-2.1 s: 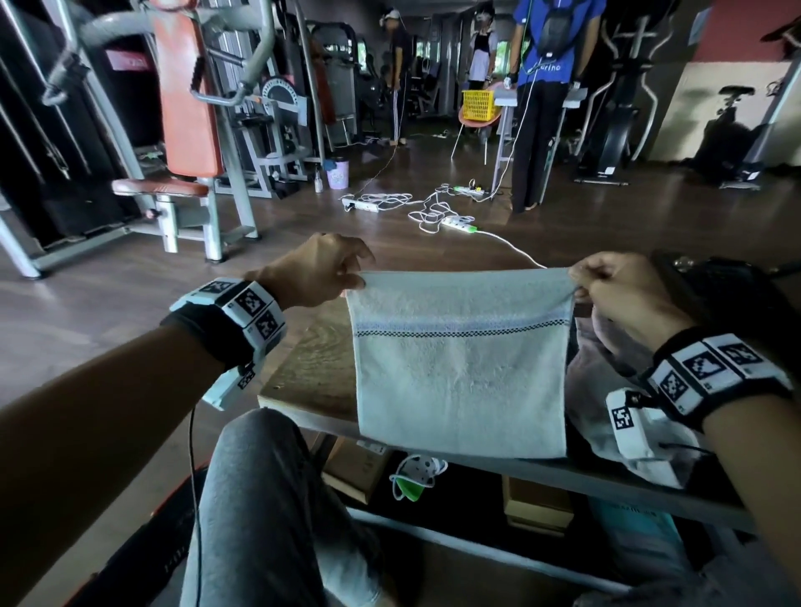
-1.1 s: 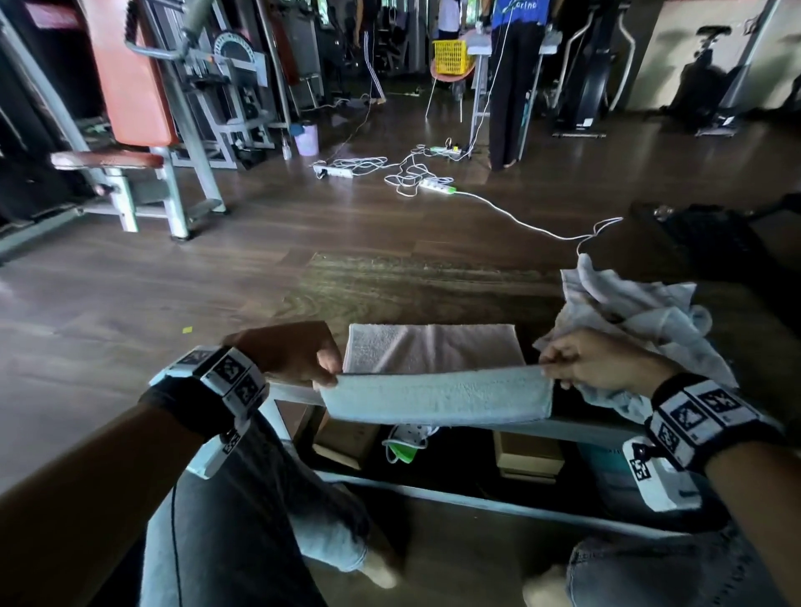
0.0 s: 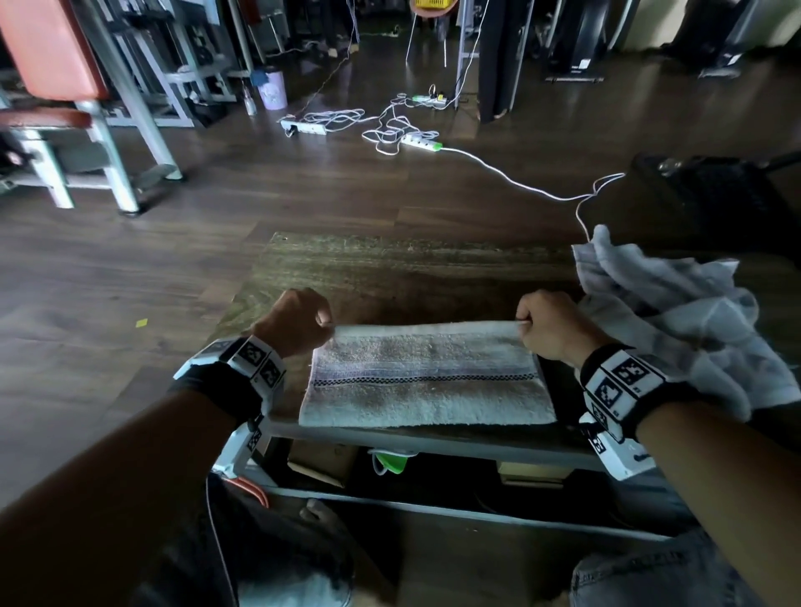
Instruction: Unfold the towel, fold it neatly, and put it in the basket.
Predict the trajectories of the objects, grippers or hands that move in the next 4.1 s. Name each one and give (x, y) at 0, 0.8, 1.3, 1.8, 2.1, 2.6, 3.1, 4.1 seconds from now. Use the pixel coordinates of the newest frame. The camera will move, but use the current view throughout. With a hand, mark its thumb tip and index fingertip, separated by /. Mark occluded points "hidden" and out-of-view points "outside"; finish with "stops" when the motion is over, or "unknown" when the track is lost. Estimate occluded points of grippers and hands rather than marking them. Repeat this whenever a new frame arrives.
left hand: (329, 327)/(328, 325) (348, 383)/(320, 399) (325, 390)/(311, 410) (377, 392)/(373, 349) (410, 407)/(396, 381) (442, 364)/(434, 327) (424, 361)/(413, 324) (386, 359)/(372, 326)
right hand: (525, 329)/(523, 336) (560, 389)/(565, 402) (561, 386)/(576, 417) (511, 411)/(508, 385) (500, 408)/(507, 406) (448, 365)/(444, 336) (453, 364)/(458, 329) (483, 359)/(507, 327)

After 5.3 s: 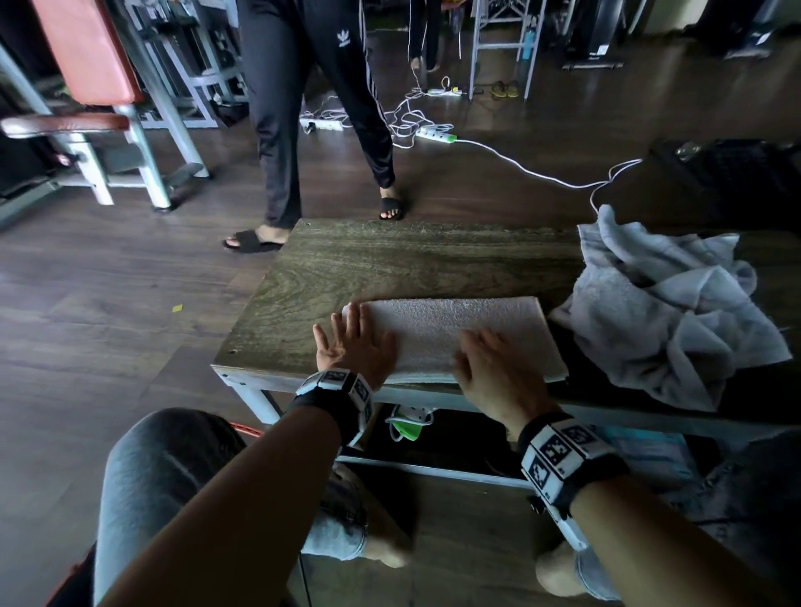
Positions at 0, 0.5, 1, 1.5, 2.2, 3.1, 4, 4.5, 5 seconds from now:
white towel with checkered stripe: (444, 337) (440, 341) (465, 321) (455, 351) (458, 347) (416, 331) (416, 328) (414, 327) (409, 328)
left hand: (391, 331)/(362, 306) (403, 351)/(358, 333) (423, 309)/(425, 292) (429, 353)/(415, 350) (422, 330)/(408, 308) (445, 375)/(427, 326) (463, 373)/(448, 327) (465, 364)/(439, 332) (458, 364)/(437, 323)
right hand: (455, 358)/(461, 354) (464, 376)/(461, 349) (451, 390)/(450, 340) (474, 343)/(467, 336) (493, 337)/(509, 314) (465, 361)/(459, 329) (475, 363)/(460, 334) (473, 363)/(460, 335) (474, 366)/(454, 346)

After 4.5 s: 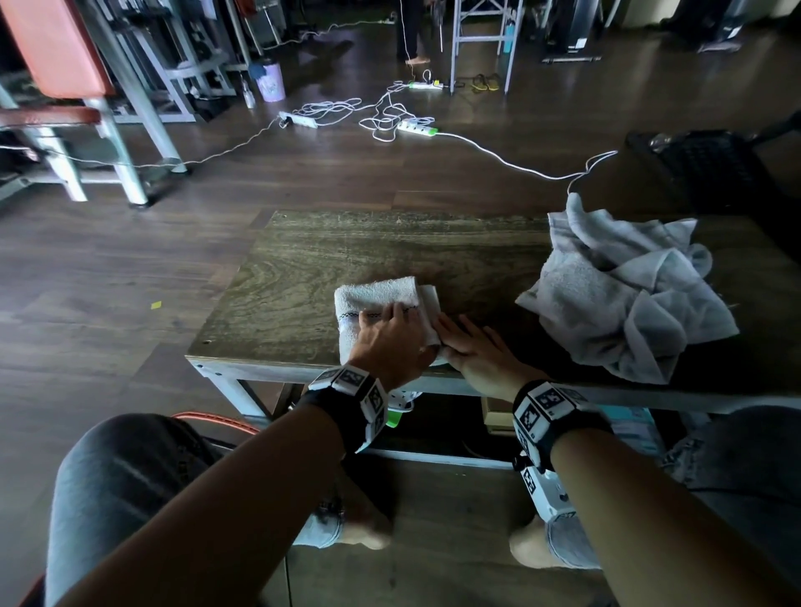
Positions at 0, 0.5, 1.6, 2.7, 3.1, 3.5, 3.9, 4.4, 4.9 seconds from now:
left hand: (435, 347)/(411, 318) (428, 347)/(409, 308) (446, 344)/(423, 304) (439, 320)/(433, 308) (452, 336)/(436, 301) (442, 336)/(441, 312) (391, 305)/(387, 289) (391, 314)/(381, 286) (368, 314)/(354, 288)
right hand: (442, 346)/(431, 320) (444, 348)/(425, 330) (438, 357)/(441, 318) (442, 367)/(436, 335) (440, 344)/(433, 327) (452, 323)/(443, 325) (403, 306)/(387, 276) (394, 318)/(395, 288) (413, 317)/(426, 288)

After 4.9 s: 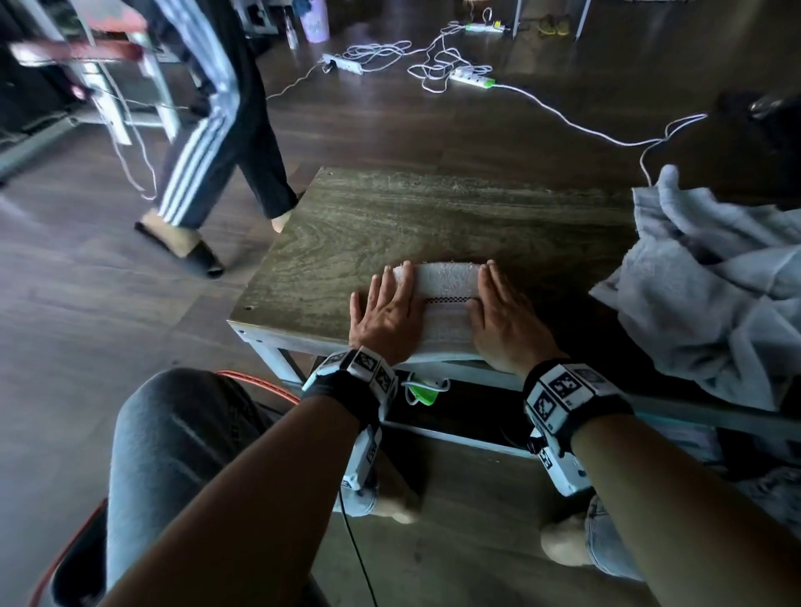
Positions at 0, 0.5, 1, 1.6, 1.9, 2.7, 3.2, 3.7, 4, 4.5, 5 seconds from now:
white towel with checkered stripe: (444, 308) (448, 330) (436, 350) (213, 331) (7, 395) (140, 510) (184, 529) (186, 544) (180, 534) (115, 573) hidden
left hand: (421, 294)/(407, 263) (415, 319)/(390, 300) (433, 307)/(425, 314) (197, 260)/(183, 258) (21, 299)/(3, 315) (133, 527)/(126, 526) (170, 538)/(181, 543) (170, 559)/(179, 554) (149, 537)/(153, 548) (53, 410)/(78, 424) (156, 230)/(188, 255)
right hand: (470, 301)/(486, 268) (488, 326)/(503, 291) (503, 328)/(505, 356) (319, 239)/(325, 222) (189, 282)/(184, 247) (184, 451)/(173, 447) (199, 500)/(202, 495) (197, 517)/(192, 515) (198, 494)/(195, 488) (56, 374)/(62, 381) (179, 73)/(193, 101)

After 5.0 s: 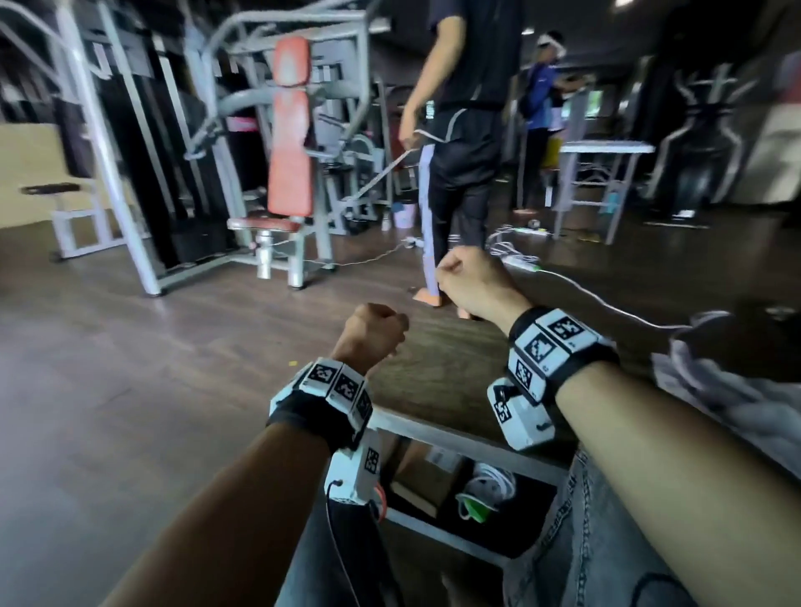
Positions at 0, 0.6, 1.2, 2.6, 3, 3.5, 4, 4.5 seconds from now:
white towel with checkered stripe: (738, 411) (738, 411) (730, 402) (660, 361) (662, 344) (643, 385) (642, 364) (673, 386)
left hand: (406, 323)/(408, 337) (588, 384)/(587, 399) (658, 463)/(654, 454) (589, 366)/(573, 351) (556, 399)/(548, 410) (556, 377)/(577, 378) (578, 353)/(590, 342) (586, 349)/(592, 357)
right hand: (438, 271)/(438, 280) (691, 377)/(693, 390) (683, 471)/(712, 460) (643, 324)/(636, 317) (682, 299)/(677, 274) (603, 425)/(602, 409) (620, 369)/(618, 375) (600, 366)/(618, 355)

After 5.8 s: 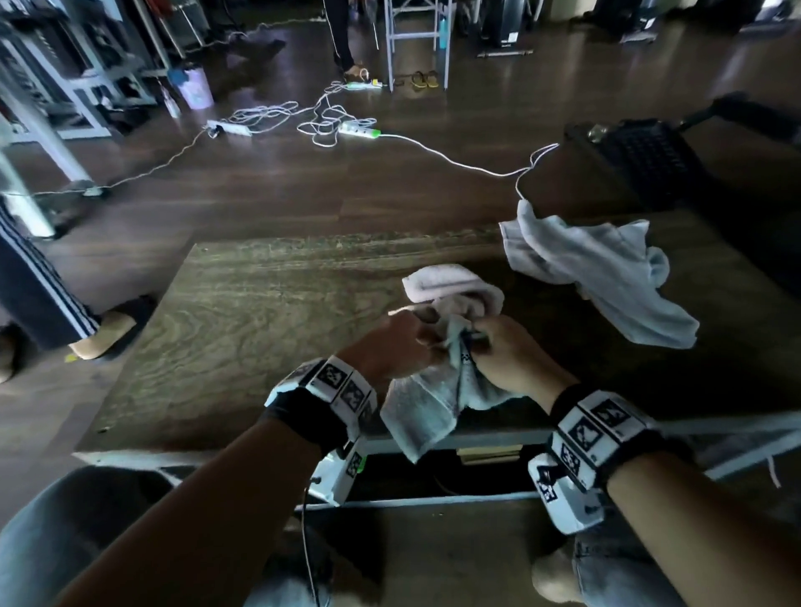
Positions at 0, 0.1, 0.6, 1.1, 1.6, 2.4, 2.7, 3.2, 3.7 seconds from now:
white towel with checkered stripe: (448, 350) (437, 327) (389, 173) (381, 160) (390, 182) (392, 216) (397, 262) (393, 352) (391, 434)
left hand: (442, 357)/(441, 350) (433, 320)/(429, 309) (298, 154)/(307, 147) (289, 108)/(289, 100) (293, 131)/(307, 129) (297, 209)/(296, 219) (288, 272)/(288, 280) (252, 366)/(249, 378) (231, 417)/(231, 431)
right hand: (469, 344)/(464, 351) (460, 309)/(446, 310) (466, 139)/(464, 139) (463, 108)/(461, 100) (465, 147)/(461, 147) (474, 203)/(475, 206) (502, 272)/(510, 278) (535, 365)/(544, 377) (544, 406)/(549, 407)

